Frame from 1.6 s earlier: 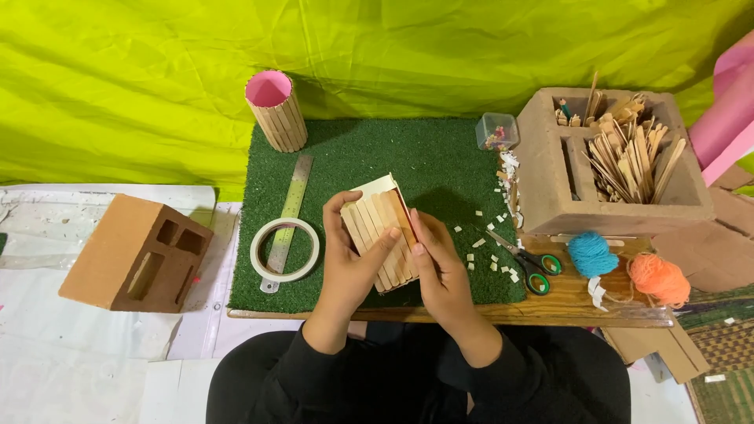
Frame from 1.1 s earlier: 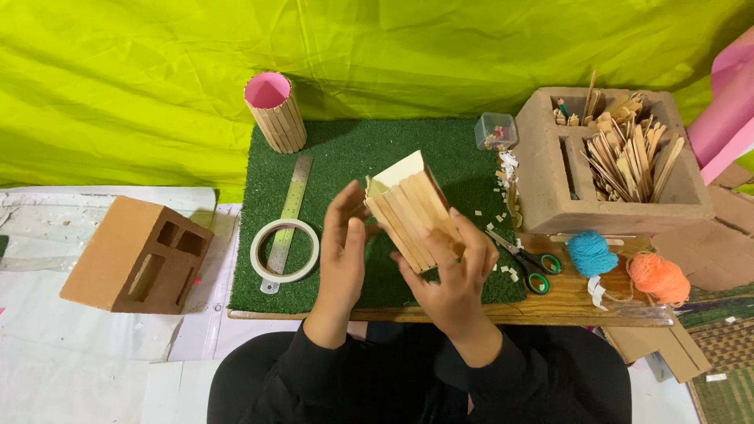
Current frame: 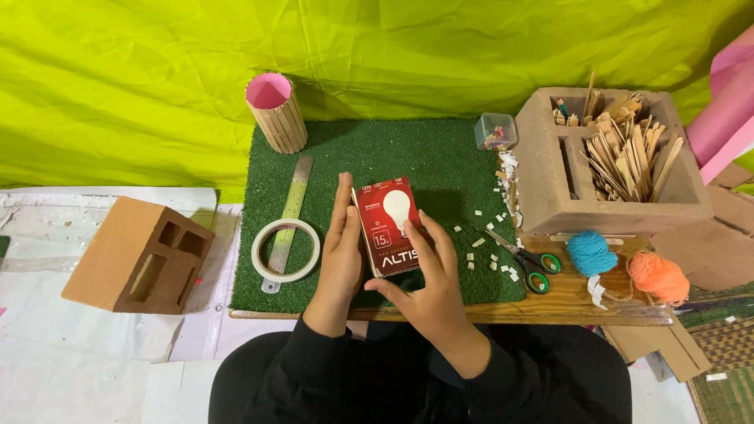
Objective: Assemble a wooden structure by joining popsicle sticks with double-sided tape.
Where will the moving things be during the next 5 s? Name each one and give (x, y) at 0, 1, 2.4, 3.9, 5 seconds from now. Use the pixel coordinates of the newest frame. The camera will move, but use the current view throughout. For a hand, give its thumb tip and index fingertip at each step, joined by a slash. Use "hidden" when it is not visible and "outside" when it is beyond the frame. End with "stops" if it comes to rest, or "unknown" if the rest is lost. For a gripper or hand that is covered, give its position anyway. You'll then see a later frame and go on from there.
red light bulb box partly covered with sticks: (388, 228) (391, 210) (348, 200) stops
left hand: (357, 208)/(350, 172) (365, 210)/(359, 176) (404, 270)/(412, 245) (407, 259)/(414, 238) (418, 286)/(429, 271)
right hand: (367, 285)/(406, 223) (402, 255)/(396, 224) (576, 148)/(580, 134) (632, 176)/(631, 175) (437, 326)/(420, 312)

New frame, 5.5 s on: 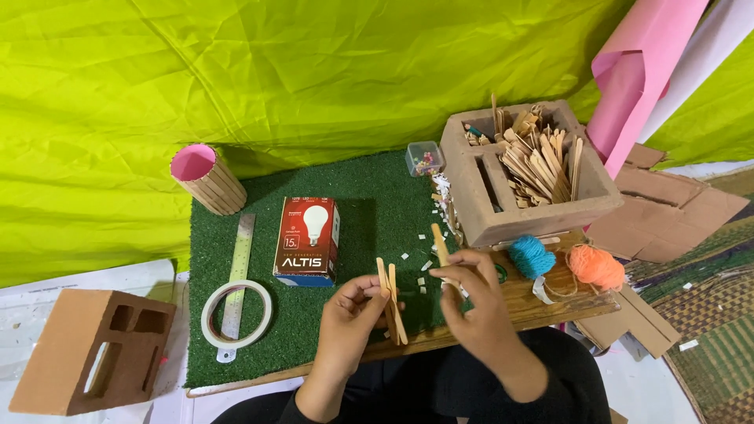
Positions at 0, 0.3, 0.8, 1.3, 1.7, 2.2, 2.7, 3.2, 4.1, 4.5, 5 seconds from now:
wooden popsicle stick: (386, 300) (385, 298) (398, 297) (403, 293) (385, 288) (368, 292) (340, 301) stops
wooden popsicle stick: (444, 256) (454, 258) stops
wooden popsicle stick: (396, 304) (396, 300) (408, 300) (419, 293) (474, 257) (460, 271) (435, 287) stops
wooden popsicle stick: hidden hidden hidden hidden hidden hidden hidden hidden (356, 102) (366, 111) (376, 270)
left hand: (385, 291)/(389, 281) (382, 290)/(386, 280) (394, 298)/(395, 286) (406, 307)/(405, 300) (384, 297)/(387, 292) (365, 298)/(365, 298) (330, 291)/(340, 278) (340, 292)/(348, 281) (272, 315)/(284, 298) (271, 321)/(283, 305) (296, 308)/(303, 297)
right hand: (442, 290)/(432, 272) (462, 292)/(448, 280) (419, 316)/(415, 297) (415, 312)/(412, 313) (474, 279)/(466, 263) (462, 280)/(465, 264) (483, 250)/(478, 243) (508, 158)/(507, 149) (389, 130)/(380, 128) (416, 121)/(414, 114) (429, 301)/(424, 296)

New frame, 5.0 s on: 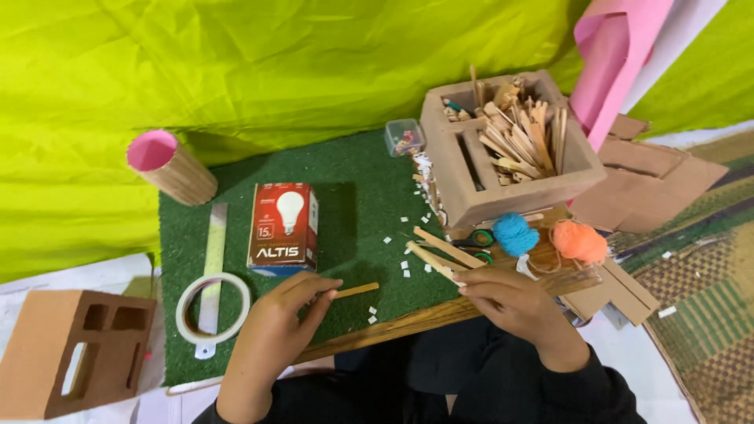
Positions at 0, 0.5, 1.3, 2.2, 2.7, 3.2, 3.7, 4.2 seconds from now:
red light bulb box partly covered with sticks: (283, 228) (283, 228) (283, 228) (309, 219) stops
roll of white double-sided tape: (212, 307) (212, 307) (232, 253) (248, 271) (392, 298) (417, 297) (417, 293) (413, 290)
wooden popsicle stick: (436, 264) (481, 285) stops
left hand: (333, 296)/(340, 284) (285, 288)/(290, 281) (324, 264)/(257, 238) (318, 250)/(257, 245) (405, 314)/(394, 268) (411, 313)/(428, 294) (416, 314)/(420, 291) (410, 309)/(417, 291)
right hand: (466, 299)/(462, 294) (503, 269)/(496, 257) (532, 268)/(529, 248) (518, 261)/(527, 250) (443, 313)/(438, 292) (426, 316)/(431, 293) (422, 311)/(427, 301) (420, 313)/(420, 316)

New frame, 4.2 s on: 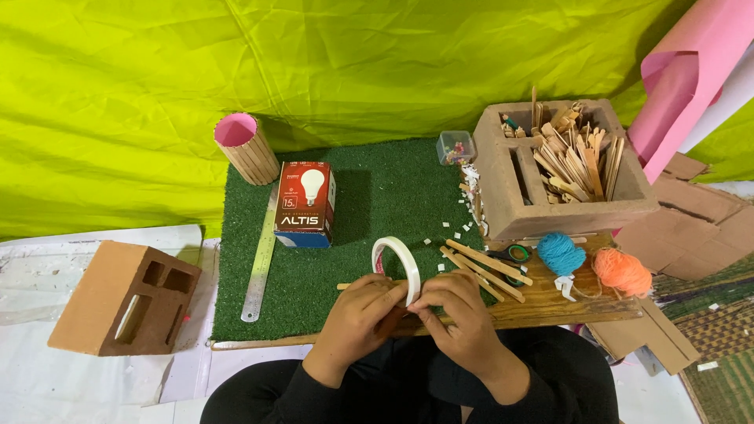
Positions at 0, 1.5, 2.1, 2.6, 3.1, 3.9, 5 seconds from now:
roll of white double-sided tape: (396, 272) (400, 274) (393, 283) (333, 272) (333, 274) (343, 281) (365, 300)
green and black scissors: (500, 258) (500, 258) (500, 258) (510, 259) (521, 261) (530, 252) (408, 325)
left hand: (405, 302)/(411, 284) (400, 318)/(412, 303) (412, 329)/(407, 306) (350, 301)/(327, 267) (342, 284)/(324, 254) (346, 281)/(344, 256) (379, 317)/(389, 295)
right hand: (413, 305)/(414, 308) (427, 321)/(420, 302) (443, 309)/(461, 273) (525, 268)/(520, 257) (527, 269)/(519, 245) (538, 266)/(534, 240) (416, 360)/(412, 314)

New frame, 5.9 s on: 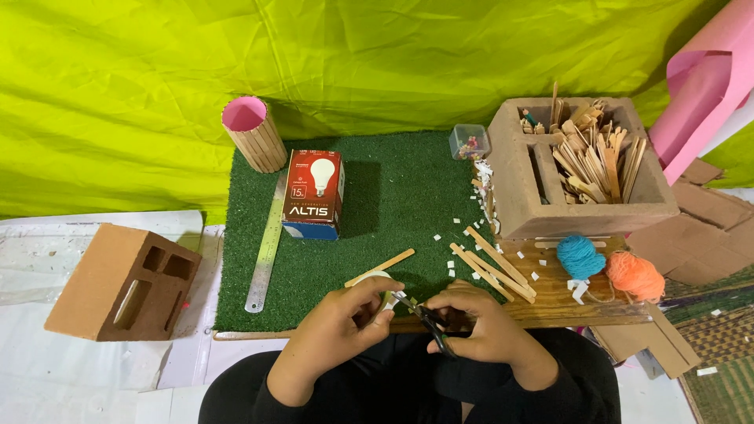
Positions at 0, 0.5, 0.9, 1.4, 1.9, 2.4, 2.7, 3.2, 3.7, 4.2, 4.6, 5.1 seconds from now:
roll of white double-sided tape: (375, 294) (373, 294) (375, 298) (362, 307) (330, 328) (322, 345) (324, 342) (325, 334) (329, 335) (325, 345) stops
green and black scissors: (425, 318) (425, 315) (425, 322) (441, 297) (463, 269) (447, 289) stops
wooden popsicle stick: (381, 267) (381, 267) (381, 267) (381, 267) (381, 267) (381, 267) (372, 278) (386, 283) stops
small piece of white tape: hidden (399, 294) (392, 289) (383, 283) (347, 280) (359, 285) (359, 283) (357, 274) (352, 259) (342, 241) stops
left hand: (390, 315)/(402, 292) (386, 318)/(401, 294) (383, 324)/(403, 307) (366, 313)/(384, 285) (328, 313)/(346, 280) (329, 318)/(362, 287) (330, 315)/(361, 284) (329, 309)/(356, 274) (339, 307)/(351, 257) (348, 315)/(341, 238) stops
right hand: (427, 352)/(424, 310) (433, 330)/(423, 307) (431, 349)/(428, 305) (439, 321)/(439, 273) (486, 291)/(486, 282) (437, 278)/(432, 271) (387, 278)/(381, 269) (377, 314)/(365, 277) (395, 312)/(398, 280) (398, 309)/(399, 264) (412, 300)/(413, 251) (432, 278)/(431, 236)

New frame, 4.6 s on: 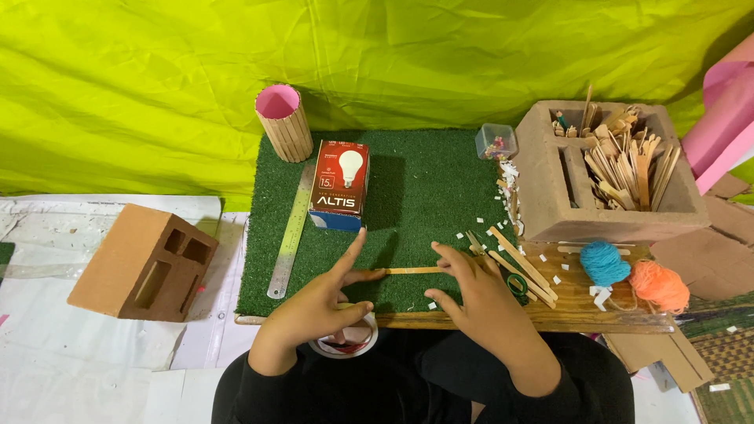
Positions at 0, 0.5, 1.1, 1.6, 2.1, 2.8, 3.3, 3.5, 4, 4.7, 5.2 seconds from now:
roll of white double-sided tape: (345, 332) (344, 330) (341, 327) (341, 328) (339, 328) (341, 328) (340, 329) (340, 328) (344, 327) (355, 300) (357, 308)
wooden popsicle stick: (415, 271) (416, 268) (410, 270) (409, 269) (408, 269) (405, 269) (406, 269) (407, 270) (414, 268) (423, 254) (434, 238)
small piece of white tape: (364, 230) (361, 230) (397, 269) (415, 268) (412, 268) (409, 268) (410, 267) (410, 268) (416, 265) (423, 255) hidden
left hand: (368, 306)/(364, 227) (364, 308)/(358, 230) (365, 310)/(389, 272) (364, 312)/(386, 274) (363, 309)/(383, 287) (365, 309)/(381, 289) (366, 309)/(382, 287) (367, 307)/(381, 286) (369, 300)/(391, 277) (363, 272)/(375, 245) (364, 282)/(376, 262)
right hand: (430, 293)/(433, 246) (452, 273)/(453, 231) (402, 280)/(393, 266) (423, 266)/(414, 268) (419, 270)/(418, 275) (418, 268)/(417, 275) (418, 268)/(420, 273) (420, 269)/(419, 272) (422, 268)/(420, 269) (426, 258)/(424, 256) (442, 248)/(434, 239)

